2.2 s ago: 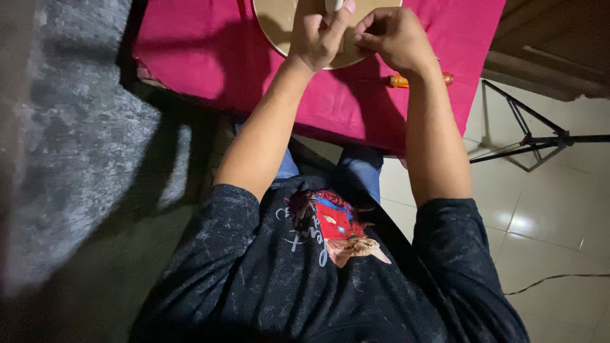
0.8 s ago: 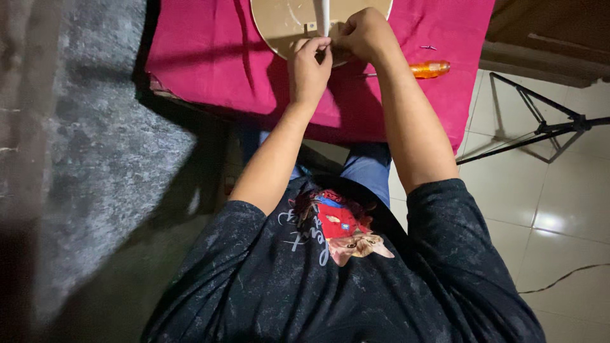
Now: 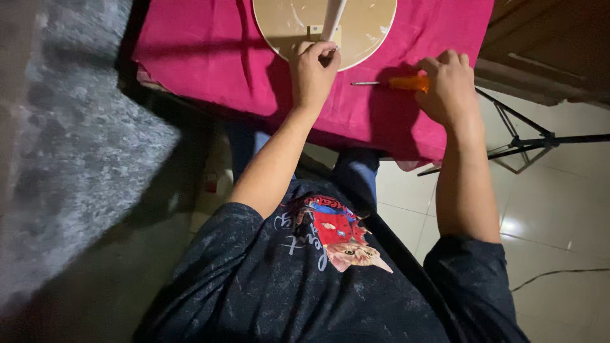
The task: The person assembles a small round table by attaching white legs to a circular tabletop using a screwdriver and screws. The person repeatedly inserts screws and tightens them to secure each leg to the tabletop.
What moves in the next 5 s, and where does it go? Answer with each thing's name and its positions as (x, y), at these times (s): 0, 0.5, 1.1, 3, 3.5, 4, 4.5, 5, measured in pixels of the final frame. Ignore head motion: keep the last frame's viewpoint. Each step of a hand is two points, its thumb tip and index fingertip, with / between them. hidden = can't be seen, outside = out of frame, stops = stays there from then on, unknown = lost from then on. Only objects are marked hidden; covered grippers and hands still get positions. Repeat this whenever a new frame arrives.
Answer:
orange-handled screwdriver: (398, 83) (406, 66) (371, 33) hidden (367, 25) (369, 26) (371, 27) (362, 34)
left hand: (335, 52)/(331, 46) (339, 55)/(335, 51) (340, 54)/(338, 52) (369, 26)/(361, 8) (371, 31)/(366, 5) (367, 34)/(362, 13) (375, 35)/(373, 8) (372, 44)/(365, 13)
right hand: (420, 81)/(418, 66) (425, 75)/(430, 61) (389, 33)/(387, 17) (363, 22)/(357, 25) (380, 29)/(381, 25) unknown

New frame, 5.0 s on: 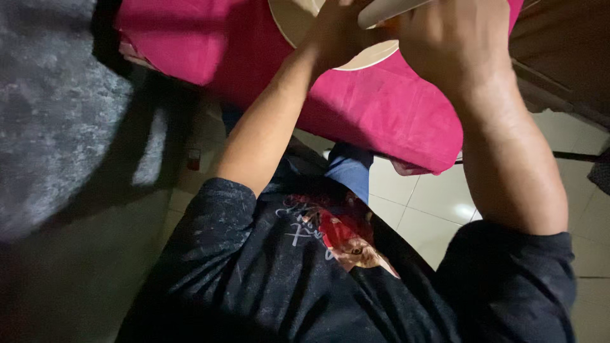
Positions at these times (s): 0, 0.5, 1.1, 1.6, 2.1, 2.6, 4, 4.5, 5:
orange-handled screwdriver: (389, 23) (391, 21) (384, 25) (379, 29) (387, 26) (380, 16) (380, 23) (376, 19) (383, 6)
left hand: (394, 35)/(391, 0) (395, 39)/(395, 5) (387, 39)/(385, 11) (387, 34)/(382, 18) (395, 33)/(392, 13) (388, 25)/(382, 0) (387, 35)/(381, 9) (388, 28)/outside (385, 18)/outside
right hand: (423, 11)/(417, 17) (419, 8)/(415, 14) (411, 20)/(424, 14) (400, 18)/(387, 26) (414, 5)/(418, 3) outside outside outside (386, 1)/outside

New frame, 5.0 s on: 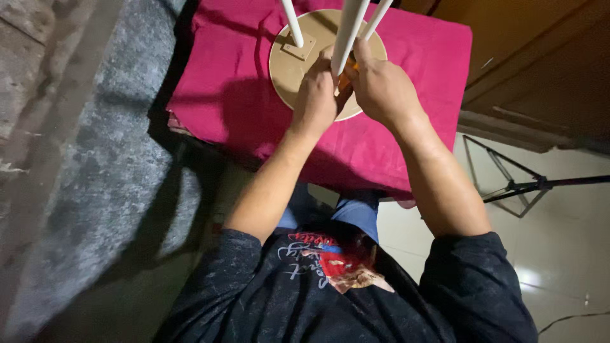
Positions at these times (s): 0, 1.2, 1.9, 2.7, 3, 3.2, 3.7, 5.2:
small round table with white legs: (328, 65) (328, 65) (328, 65) (328, 65) (328, 65) (328, 65) (328, 65) (318, 77)
orange-handled screwdriver: (349, 71) (347, 77) (345, 79) (345, 82) (338, 71) (332, 75) (343, 78) (427, 82)
left hand: (352, 78)/(344, 52) (360, 72)/(343, 47) (349, 68)/(349, 56) (361, 80)/(353, 53) (358, 79)/(349, 57) (355, 78)/(343, 61) (357, 79)/(352, 61) (364, 75)/(352, 75)
right hand: (350, 67)/(361, 40) (362, 63)/(358, 47) (352, 60)/(364, 46) (355, 62)/(376, 59) (352, 70)/(348, 47) (345, 61)/(352, 44) (362, 54)/(372, 45) (429, 104)/(442, 87)

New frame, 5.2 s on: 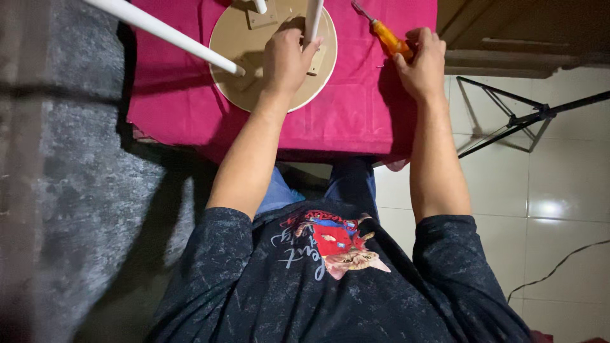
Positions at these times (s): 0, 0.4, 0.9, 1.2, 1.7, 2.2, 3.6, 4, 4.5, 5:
orange-handled screwdriver: (383, 34) (373, 38) (368, 32) (368, 32) (368, 32) (368, 32) (368, 32) (368, 32) (373, 33) (413, 25)
small metal screw: hidden hidden hidden hidden hidden (390, 48) (316, 69) (318, 62) (313, 70) (313, 68)
left hand: (322, 40)/(309, 42) (327, 46)/(315, 36) (310, 72)/(298, 42) (312, 75)/(295, 42) (314, 75)/(297, 44) (314, 75)/(298, 43) (316, 78)/(301, 45) (320, 74)/(312, 61) stops
right hand: (400, 57)/(409, 36) (386, 70)/(386, 60) (385, 65)/(389, 58) (383, 60)/(387, 56) (385, 62)/(388, 60) (393, 46)/(392, 45) (323, 70)/(330, 66) (317, 62)/(332, 63) (393, 53)/(403, 45) (419, 39)/(421, 33)

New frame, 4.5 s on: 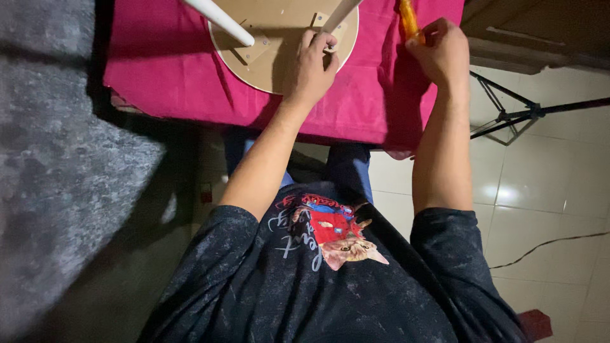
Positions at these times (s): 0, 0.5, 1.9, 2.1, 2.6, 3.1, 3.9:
orange-handled screwdriver: (408, 15) (457, 12) (438, 22) (415, 41) (372, 39) (352, 41) (349, 44)
right hand: (418, 40)/(430, 32) (451, 28)/(454, 22) (442, 47)/(457, 41) (439, 59)/(448, 47) (402, 50)/(410, 26) (379, 44)/(384, 20) (377, 44)/(380, 21)

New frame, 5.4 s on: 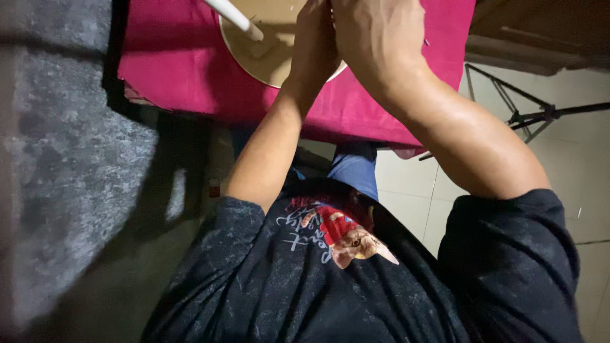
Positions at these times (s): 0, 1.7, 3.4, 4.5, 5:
left hand: (354, 17)/outside (355, 10)/(358, 7) (360, 25)/(355, 14) (356, 19)/(345, 2) (358, 26)/(354, 7)
right hand: (345, 0)/outside (368, 12)/(361, 6) (364, 15)/(361, 13) (351, 11)/(353, 11) (360, 17)/(366, 15)

